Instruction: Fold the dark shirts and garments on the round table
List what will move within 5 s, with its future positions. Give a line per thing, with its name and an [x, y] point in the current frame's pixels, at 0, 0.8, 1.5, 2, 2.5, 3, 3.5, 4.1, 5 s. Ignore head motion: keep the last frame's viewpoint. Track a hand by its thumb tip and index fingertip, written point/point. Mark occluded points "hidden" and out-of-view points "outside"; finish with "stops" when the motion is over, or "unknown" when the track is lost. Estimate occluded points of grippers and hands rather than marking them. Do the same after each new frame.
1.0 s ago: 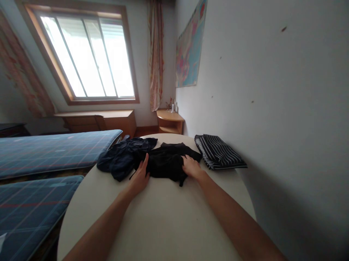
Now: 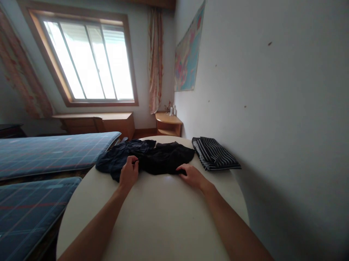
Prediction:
black shirt: [164, 159] [165, 160] [165, 168] [165, 169] [165, 171] [162, 182] [164, 195] [165, 203] [163, 183]
left hand: [137, 161]/[138, 159] [129, 157]/[122, 150] [109, 156]/[109, 153] [156, 181]/[155, 178] [157, 180]/[157, 178] [168, 195]/[173, 179] [172, 223]/[174, 196] [151, 171]/[151, 163] [147, 155]/[149, 153]
right hand: [180, 175]/[176, 170] [204, 153]/[201, 151] [216, 152]/[210, 151] [176, 177]/[181, 181] [177, 194]/[174, 194] [175, 174]/[173, 164] [179, 196]/[181, 178] [186, 196]/[191, 192] [169, 162]/[171, 158]

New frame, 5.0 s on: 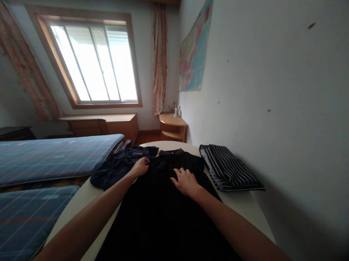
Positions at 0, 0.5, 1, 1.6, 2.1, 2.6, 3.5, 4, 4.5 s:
black shirt: [165, 203] [163, 195] [166, 199] [167, 214] [162, 209] [162, 208] [161, 209] [168, 210] [170, 213]
left hand: [147, 166]/[150, 163] [138, 144]/[142, 143] [161, 173]/[161, 165] [157, 186]/[157, 176] [132, 165]/[128, 156] [127, 147]/[128, 143] [126, 158]/[122, 149] [125, 165]/[130, 157] unknown
right hand: [172, 178]/[175, 171] [165, 173]/[171, 163] [167, 166]/[171, 159] [171, 179]/[174, 171] [168, 180]/[168, 173] [168, 180]/[168, 172] [166, 176]/[165, 171] outside/[120, 224] outside/[91, 260]

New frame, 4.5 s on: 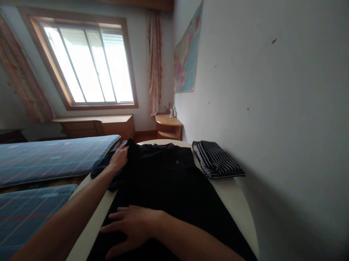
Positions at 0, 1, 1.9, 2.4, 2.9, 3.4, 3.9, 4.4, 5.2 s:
black shirt: [165, 196] [159, 201] [161, 196] [162, 196] [162, 195] [164, 201] [164, 204] [165, 205] [163, 207]
right hand: outside/[99, 232] [162, 181]/[159, 171] [184, 161]/[184, 161] [173, 164]/[179, 156] [173, 160]/[174, 156] [180, 176]/[183, 165] [190, 178]/[191, 168] [199, 174]/[192, 169] [199, 172]/[198, 174]

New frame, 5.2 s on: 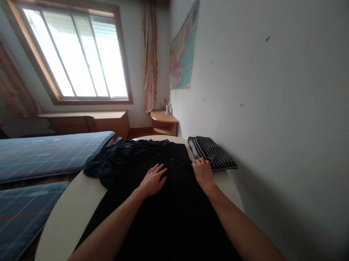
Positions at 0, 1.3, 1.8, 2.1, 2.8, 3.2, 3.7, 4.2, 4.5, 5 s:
left hand: [166, 178]/[167, 169] [167, 179]/[168, 169] [167, 179]/[168, 169] [164, 176]/[165, 166] [163, 177]/[167, 165] [159, 175]/[168, 167] [162, 171]/[166, 167] [165, 170]/[167, 164] [166, 165]/[167, 160] [165, 180]/[175, 180]
right hand: [195, 165]/[193, 167] [186, 162]/[187, 163] [192, 159]/[190, 157] [184, 158]/[184, 154] [176, 180]/[176, 174] [172, 187]/[169, 179] [173, 198]/[171, 182] [177, 191]/[168, 191] [176, 178]/[174, 182] [183, 191]/[181, 189]

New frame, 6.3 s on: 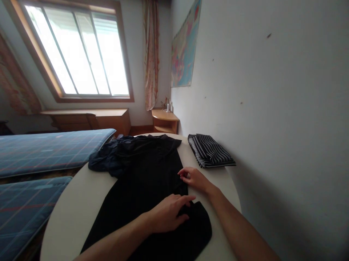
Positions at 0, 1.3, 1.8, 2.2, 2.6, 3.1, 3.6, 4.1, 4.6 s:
black shirt: [151, 188] [151, 190] [153, 192] [153, 194] [154, 192] [153, 182] stops
left hand: [186, 220]/[195, 199] [197, 240]/[209, 236] [208, 259]/[215, 246] outside/[222, 255] [179, 184]/[183, 182] [170, 168]/[173, 163] [168, 165]/[172, 159] [167, 164]/[169, 161] [167, 164]/[169, 162]
right hand: [182, 178]/[178, 176] [185, 176]/[182, 174] [182, 177]/[179, 170] [180, 178]/[178, 176] [182, 170]/[178, 168] [181, 146]/[184, 145] [179, 138]/[179, 136] [171, 137]/[170, 135] [176, 141]/[176, 141]

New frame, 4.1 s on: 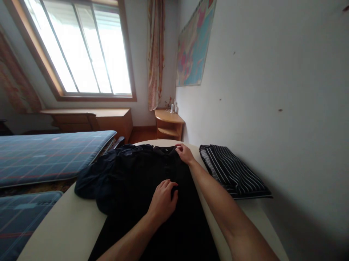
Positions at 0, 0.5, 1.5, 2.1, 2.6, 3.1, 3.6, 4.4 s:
black shirt: [155, 204] [155, 203] [153, 202] [153, 204] [155, 209] [158, 215] [158, 219] [163, 226]
left hand: [175, 191]/[178, 186] [175, 191]/[178, 187] [173, 192]/[177, 184] [175, 193]/[176, 181] [163, 188]/[169, 178] [171, 195]/[173, 182] [175, 215]/[183, 197] outside
right hand: [179, 149]/[177, 146] [185, 152]/[184, 151] [177, 145]/[180, 145] [174, 151]/[179, 144] [174, 161]/[178, 156] [174, 177]/[179, 167] [180, 177]/[175, 173] [181, 183]/[182, 171]

